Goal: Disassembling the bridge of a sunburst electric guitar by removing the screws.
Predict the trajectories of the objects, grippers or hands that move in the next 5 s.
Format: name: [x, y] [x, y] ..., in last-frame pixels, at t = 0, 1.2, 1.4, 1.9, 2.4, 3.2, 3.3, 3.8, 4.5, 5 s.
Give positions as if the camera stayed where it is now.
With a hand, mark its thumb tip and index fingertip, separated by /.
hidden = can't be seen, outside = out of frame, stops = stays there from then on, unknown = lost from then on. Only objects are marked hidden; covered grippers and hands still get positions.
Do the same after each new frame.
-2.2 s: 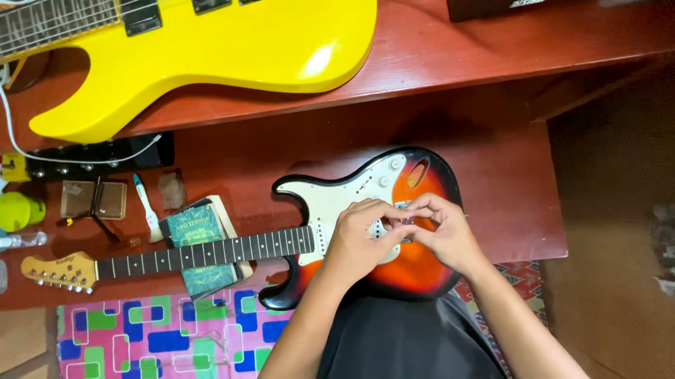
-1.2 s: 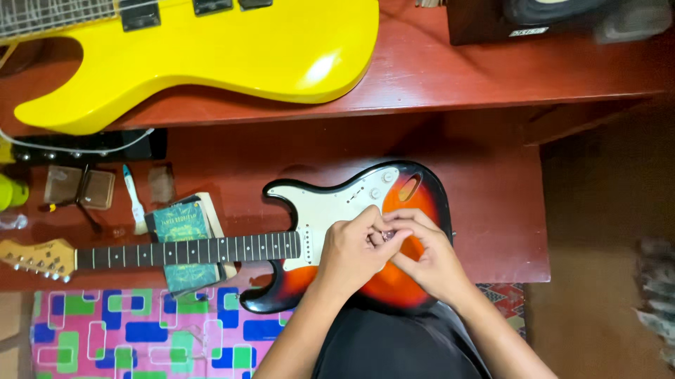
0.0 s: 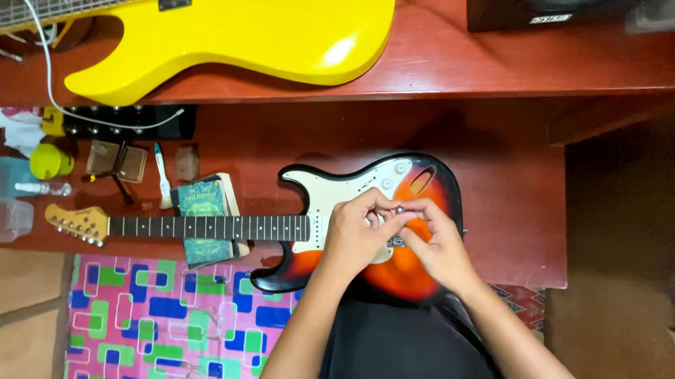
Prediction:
red-handled screwdriver: [400, 211] [406, 213] [409, 215] [403, 209] [394, 206] [415, 208] [414, 207] [420, 196] [405, 183] [396, 191]
left hand: [405, 215]/[400, 208] [410, 220]/[408, 211] [410, 224]/[413, 208] [403, 213]/[405, 207] [397, 210]/[389, 205] [390, 225]/[393, 223] [390, 226]/[393, 223] [389, 226]/[391, 223] stops
right hand: [400, 229]/[397, 205] [403, 225]/[408, 202] [403, 226]/[406, 206] [402, 221]/[402, 201] [400, 216]/[396, 196] [403, 217]/[399, 211] [402, 215]/[399, 205] [408, 202]/[408, 179] [390, 186]/[389, 185] [396, 190]/[384, 178]

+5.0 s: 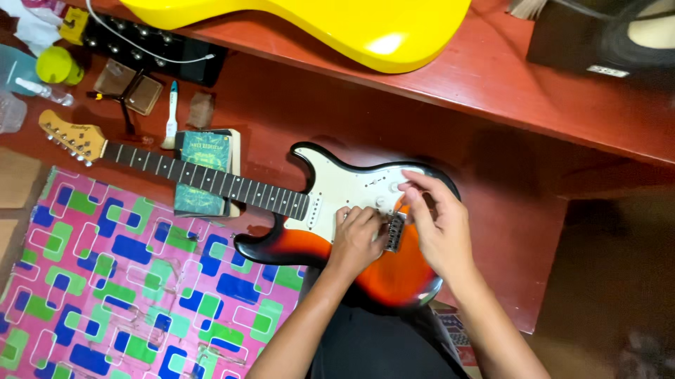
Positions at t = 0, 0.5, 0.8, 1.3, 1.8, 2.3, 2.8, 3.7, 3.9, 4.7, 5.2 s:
red-handled screwdriver: [409, 194] [410, 206] [408, 198] [422, 199] [419, 214] [406, 207] [439, 202] [157, 264] [97, 252] [17, 119] [2, 110]
small metal screw: hidden hidden hidden hidden hidden hidden [397, 217] [113, 265] [32, 269] hidden hidden
left hand: [389, 227]/[384, 224] [389, 227]/[386, 223] [390, 226]/[384, 220] [390, 224]/[386, 222] [388, 227]/[390, 223] [388, 227]/[387, 223] [396, 226]/[391, 222] [111, 263]/[118, 266] [27, 264]/[38, 262] outside outside
right hand: [410, 193]/[401, 178] [409, 199]/[411, 171] [390, 202]/[396, 180] [418, 200]/[422, 179] [403, 215]/[403, 205] [397, 214]/[397, 194] [435, 201]/[432, 184] [138, 269]/[142, 273] [78, 267]/[84, 271] [0, 125]/[21, 129] outside

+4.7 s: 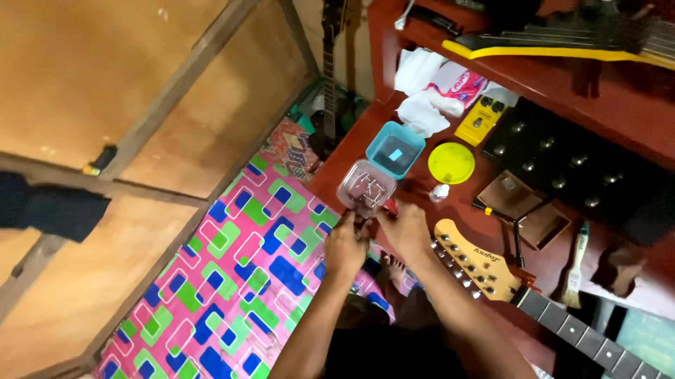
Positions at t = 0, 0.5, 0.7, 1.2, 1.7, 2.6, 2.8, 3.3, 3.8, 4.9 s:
red-handled screwdriver: [390, 207] [391, 200] [411, 225] outside outside outside outside outside outside outside
left hand: [369, 224]/[362, 218] [368, 215]/[362, 208] [360, 228]/[361, 202] outside outside outside outside outside outside outside
right hand: [376, 210]/[386, 216] [381, 198]/[384, 194] [400, 222]/[397, 214] outside outside outside outside outside outside outside

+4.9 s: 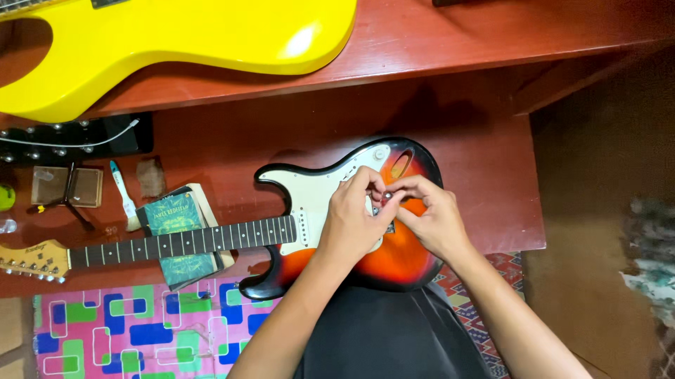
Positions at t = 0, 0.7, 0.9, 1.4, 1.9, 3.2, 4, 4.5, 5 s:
left hand: [399, 200]/[386, 191] [396, 203]/[391, 185] [392, 203]/[399, 191] [387, 204]/[391, 196] [397, 210]/[399, 198] [405, 204]/[393, 195] [400, 208]/[384, 201] [399, 207]/[383, 200] [399, 206]/[390, 190]
right hand: [391, 205]/[389, 182] [392, 206]/[391, 176] [393, 213]/[395, 195] [390, 211]/[398, 182] [394, 213]/[396, 193] [388, 210]/[387, 196] [378, 218]/[379, 203] [377, 216]/[375, 204] [384, 208]/[382, 199]

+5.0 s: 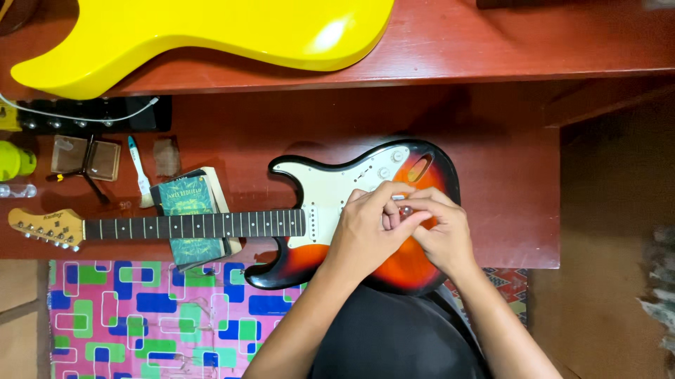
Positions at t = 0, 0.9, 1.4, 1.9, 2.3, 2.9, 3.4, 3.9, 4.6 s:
red-handled screwdriver: [406, 211] [412, 213] [413, 209] [413, 208] [411, 207] [405, 213] [413, 208] [416, 209] [421, 209]
left hand: [418, 217]/[411, 199] [427, 220]/[421, 199] [415, 219]/[419, 204] [415, 220]/[418, 207] [414, 219]/[416, 204] [418, 221]/[409, 203] [419, 220]/[423, 202] [421, 220]/[423, 208] [391, 213]/[396, 193]
right hand: [400, 214]/[400, 205] [401, 217]/[404, 210] [403, 219]/[402, 202] [408, 218]/[408, 195] [408, 219]/[404, 198] [397, 222]/[397, 207] [410, 219]/[408, 198] [409, 224]/[412, 200] [413, 220]/[420, 191]

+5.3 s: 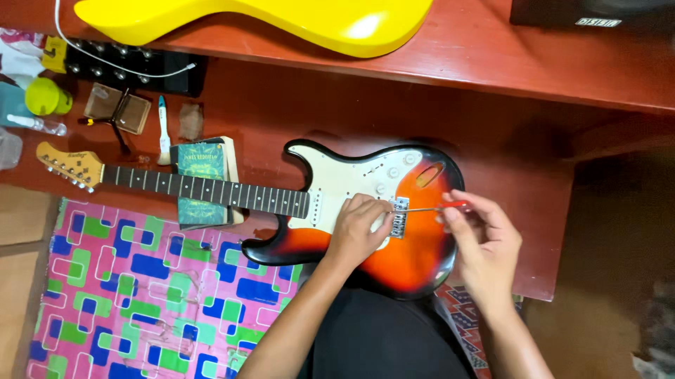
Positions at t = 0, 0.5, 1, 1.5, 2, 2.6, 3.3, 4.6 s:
red-handled screwdriver: [451, 206] [278, 197] [294, 205] [291, 202] [292, 208] [290, 212] [324, 243] [422, 245]
green paperback book: hidden [181, 179] [176, 178] [185, 178] [164, 172] [174, 170] [176, 171] [201, 181]
left hand: [390, 218]/[393, 215] [214, 167]/[211, 163] [201, 160]/[178, 142] [212, 163]/[200, 141] [202, 168]/[203, 140] [208, 180]/[209, 177] [208, 174]/[211, 166] [381, 228]/[382, 226]
right hand: [446, 214]/[459, 191] [277, 195]/[281, 190] [251, 215]/[255, 192] [250, 214]/[245, 185] [249, 215]/[244, 185] [247, 215]/[247, 187] [310, 239]/[316, 214] [409, 237]/[409, 233]

